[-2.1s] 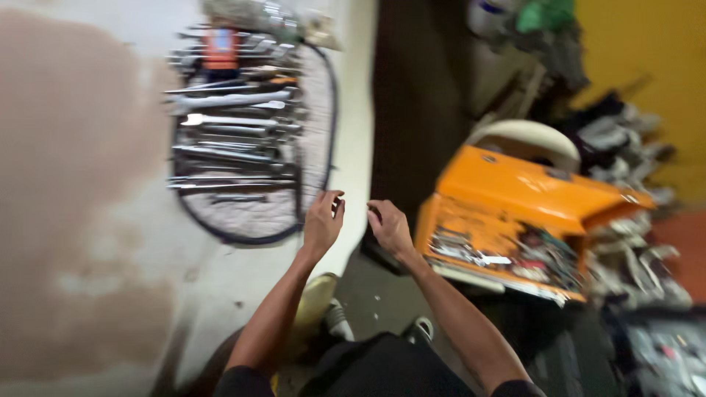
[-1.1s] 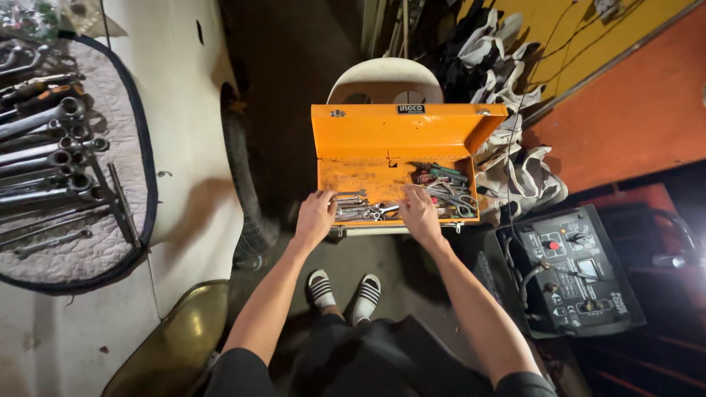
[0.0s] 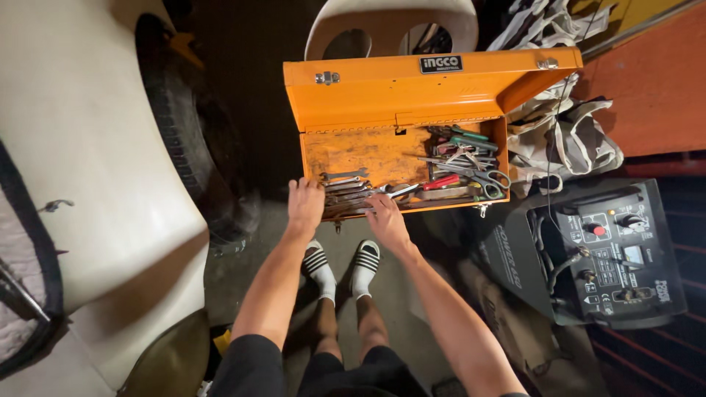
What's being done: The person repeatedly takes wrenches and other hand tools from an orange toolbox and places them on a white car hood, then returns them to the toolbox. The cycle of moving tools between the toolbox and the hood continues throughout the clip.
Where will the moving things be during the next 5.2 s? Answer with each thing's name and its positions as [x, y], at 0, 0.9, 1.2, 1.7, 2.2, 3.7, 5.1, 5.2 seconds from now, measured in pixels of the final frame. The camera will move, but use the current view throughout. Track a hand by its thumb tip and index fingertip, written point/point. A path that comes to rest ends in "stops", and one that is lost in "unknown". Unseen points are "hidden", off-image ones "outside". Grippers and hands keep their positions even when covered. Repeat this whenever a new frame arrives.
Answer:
slim steel wrench: hidden [355, 183] [372, 195] [376, 207] [286, 225] outside hidden hidden
left hand: [317, 193]/[318, 191] [330, 192]/[332, 189] [337, 202]/[341, 198] [336, 217]/[334, 201] [219, 252]/[202, 233] outside [297, 238]/[282, 211] [319, 239]/[308, 214]
right hand: [368, 213]/[368, 201] [395, 207]/[399, 197] [433, 206]/[428, 184] [433, 210]/[428, 197] [349, 214]/[343, 198] outside [404, 246]/[421, 212] [420, 244]/[436, 210]

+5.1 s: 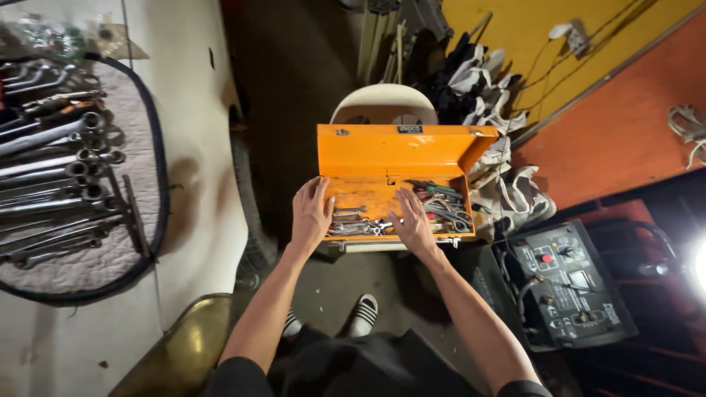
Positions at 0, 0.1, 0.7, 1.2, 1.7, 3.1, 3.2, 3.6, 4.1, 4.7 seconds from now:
slim dark steel wrench: hidden hidden hidden hidden hidden [387, 198] [388, 197] [368, 188] [273, 189] [115, 229]
left hand: [331, 198]/[326, 179] [342, 202]/[338, 183] [345, 208]/[347, 199] [335, 227]/[335, 223] [335, 229]/[337, 226] [355, 197]/[357, 195] [355, 193]/[357, 190] [335, 188]/[338, 184] [243, 194]/[243, 189] [97, 240]/[95, 228]
right hand: [390, 213]/[398, 191] [400, 215]/[407, 193] [403, 218]/[405, 203] [381, 226]/[381, 219] [369, 228]/[369, 218] [418, 205]/[413, 200] [416, 204]/[412, 198] [399, 196]/[397, 185] [314, 187]/[313, 176] [161, 225]/[156, 213]

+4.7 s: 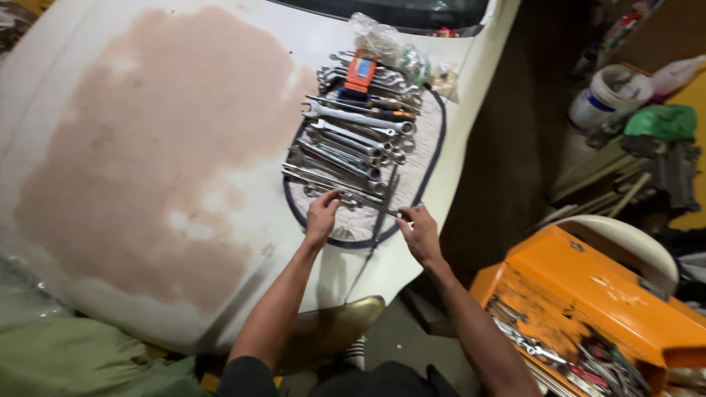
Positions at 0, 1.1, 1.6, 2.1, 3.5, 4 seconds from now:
slim dark steel wrench: [371, 204] [336, 202] [328, 201] [328, 201] hidden hidden
left hand: [337, 199]/[339, 190] [314, 202]/[311, 190] [410, 216]/[411, 198] [526, 265]/[527, 237] [482, 318]/[478, 315] [462, 315]/[464, 314]
right hand: [397, 221]/[399, 210] [358, 218]/[360, 206] [446, 239]/[455, 226] [570, 311]/[597, 296] [522, 359]/[525, 348] [495, 337]/[496, 327]

